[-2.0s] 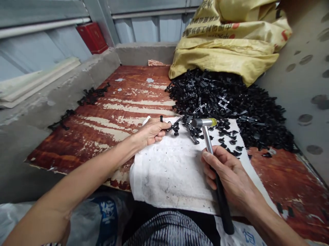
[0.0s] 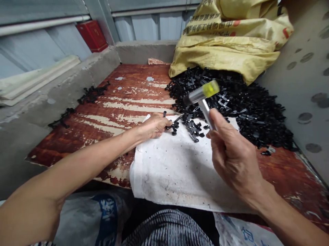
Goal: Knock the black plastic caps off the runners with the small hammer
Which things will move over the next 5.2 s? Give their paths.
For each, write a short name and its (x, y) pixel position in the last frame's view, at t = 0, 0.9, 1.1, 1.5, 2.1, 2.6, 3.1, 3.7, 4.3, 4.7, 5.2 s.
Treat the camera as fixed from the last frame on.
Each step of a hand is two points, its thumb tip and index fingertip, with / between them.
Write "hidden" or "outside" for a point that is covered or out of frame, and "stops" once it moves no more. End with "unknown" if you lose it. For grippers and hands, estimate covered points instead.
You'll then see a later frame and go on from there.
small hammer with yellow and black tips: (214, 131) (269, 190) (269, 189) (270, 189) (270, 188) (270, 188) (270, 188) (256, 152) (236, 142) (235, 146) (252, 172)
black plastic runner with caps: (171, 124) (194, 143) (184, 140) (190, 140) (189, 140) (189, 140) (189, 140) (189, 141) (188, 142) (183, 144) (179, 142)
left hand: (173, 124)/(171, 123) (201, 135)/(199, 141) (190, 133)/(187, 140) (195, 133)/(191, 139) (194, 134)/(191, 139) (194, 132)/(191, 138) (194, 133)/(192, 139) (194, 134)/(189, 139) (192, 135)/(187, 140) (188, 139)/(180, 143) (182, 131)/(178, 128)
right hand: (206, 138)/(197, 115) (264, 169)/(255, 150) (263, 171)/(254, 152) (263, 171)/(255, 152) (263, 172)/(256, 152) (263, 171)/(258, 152) (264, 172)/(259, 152) (247, 157)/(238, 128) (235, 153)/(220, 128) (241, 154)/(225, 133) (252, 177)/(239, 153)

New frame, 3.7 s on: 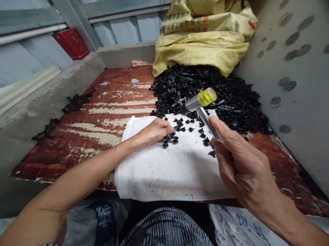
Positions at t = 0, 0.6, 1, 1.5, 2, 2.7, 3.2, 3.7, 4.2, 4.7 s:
small hammer with yellow and black tips: (220, 140) (207, 134) (210, 137) (223, 159) (213, 162) (230, 177) (234, 180) (234, 179) (233, 179) (219, 145)
black plastic runner with caps: (169, 137) (168, 138) (163, 141) (158, 140) (162, 136) (174, 135) (184, 142) (186, 142) (186, 141) (183, 140)
left hand: (173, 131)/(168, 136) (172, 131)/(167, 137) (167, 136)/(160, 141) (159, 129)/(157, 126) (157, 145)/(157, 137) (174, 136)/(168, 136) (184, 137)/(178, 146) (186, 136)/(179, 145) (185, 138)/(178, 144) (185, 137)/(175, 140)
right hand: (215, 146)/(203, 120) (208, 144)/(193, 122) (215, 144)/(201, 126) (223, 164)/(211, 143) (209, 160)/(201, 148) (218, 159)/(216, 161) (223, 159)/(220, 159) (223, 158)/(218, 156) (222, 158)/(213, 152) (228, 156)/(213, 130)

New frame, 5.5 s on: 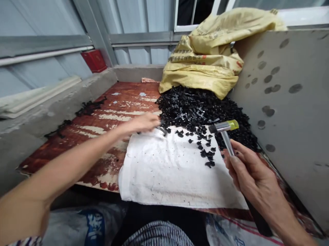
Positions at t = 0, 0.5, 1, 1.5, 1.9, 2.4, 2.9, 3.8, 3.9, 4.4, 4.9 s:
small hammer with yellow and black tips: (238, 171) (233, 176) (237, 178) (222, 178) (220, 177) (241, 191) (243, 191) (237, 171) (242, 172) (232, 170) (241, 186)
black plastic runner with caps: hidden hidden (164, 122) (202, 158) (200, 159) (199, 160) (199, 159) (199, 160) (199, 160) (198, 160) (214, 173)
left hand: (157, 122)/(151, 127) (140, 113)/(138, 112) (160, 119)/(163, 121) (192, 161)/(198, 160) (202, 157)/(197, 165) (197, 153)/(198, 159) (198, 153)/(199, 157) (199, 154)/(196, 158) (199, 154)/(196, 158) (198, 156)/(195, 159) (213, 166)/(204, 162)
right hand: (228, 158)/(223, 143) (225, 163)/(224, 155) (228, 164)/(225, 159) (210, 158)/(212, 161) (208, 166)/(208, 170) (230, 169)/(227, 179) (232, 170)/(231, 179) (241, 181)/(235, 154) (245, 181)/(241, 155) (237, 179)/(227, 157) (225, 172)/(224, 176)

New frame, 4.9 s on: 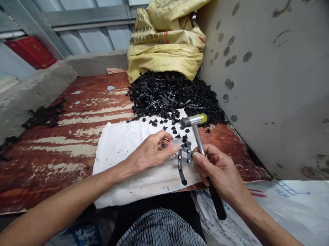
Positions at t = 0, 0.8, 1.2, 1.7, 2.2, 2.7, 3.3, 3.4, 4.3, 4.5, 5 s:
small hammer with yellow and black tips: (206, 163) (213, 168) (213, 168) (212, 168) (213, 169) (213, 168) (208, 160) (212, 160) (223, 170) (224, 174) (225, 174)
black plastic runner with caps: (183, 156) (176, 150) (169, 146) (169, 146) (169, 146) (169, 147) (169, 147) (169, 146) (169, 150) (177, 162) (178, 159)
left hand: (180, 150)/(175, 147) (179, 143)/(178, 142) (171, 141)/(170, 140) (174, 143)/(171, 140) (174, 144)/(171, 142) (174, 144)/(171, 142) (173, 143)/(169, 141) (172, 143)/(169, 141) (172, 143)/(171, 147) (180, 151)/(176, 157) (184, 149)/(178, 157)
right hand: (191, 153)/(193, 157) (202, 153)/(201, 161) (201, 155)/(201, 162) (200, 154)/(203, 162) (201, 155)/(204, 162) (201, 155)/(204, 163) (204, 160)/(198, 147) (211, 162)/(204, 141) (216, 157)/(212, 141) stops

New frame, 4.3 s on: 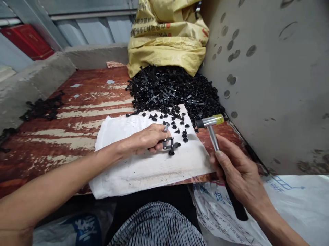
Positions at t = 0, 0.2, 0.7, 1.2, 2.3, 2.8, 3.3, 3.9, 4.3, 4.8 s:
small hammer with yellow and black tips: (222, 163) (222, 167) (223, 167) (223, 166) (230, 160) (233, 161) (215, 159) (219, 163) stops
black plastic runner with caps: (169, 143) (176, 155) (178, 152) (178, 151) (178, 152) (180, 153) (188, 143) (180, 145) stops
left hand: (172, 137)/(170, 140) (180, 144)/(176, 150) (184, 142)/(178, 150) (184, 142)/(178, 150) (182, 143)/(175, 148) (188, 147)/(180, 153) (180, 134)/(172, 141) (184, 141)/(179, 146) stops
right hand: (215, 150)/(212, 134) (214, 148)/(210, 137) (216, 149)/(212, 137) (216, 149)/(213, 137) (227, 164)/(228, 140) (213, 154)/(205, 139) (201, 150)/(200, 155) (210, 147)/(208, 148) stops

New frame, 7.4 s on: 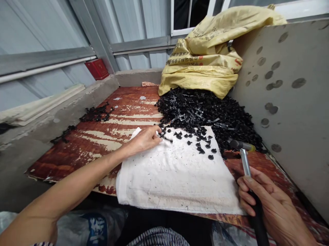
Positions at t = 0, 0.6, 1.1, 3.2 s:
black plastic runner with caps: (163, 135) (166, 148) (168, 149) (154, 154)
left hand: (161, 140)/(162, 136) (176, 134)/(176, 139) (173, 138)/(177, 141) (126, 152)/(123, 148)

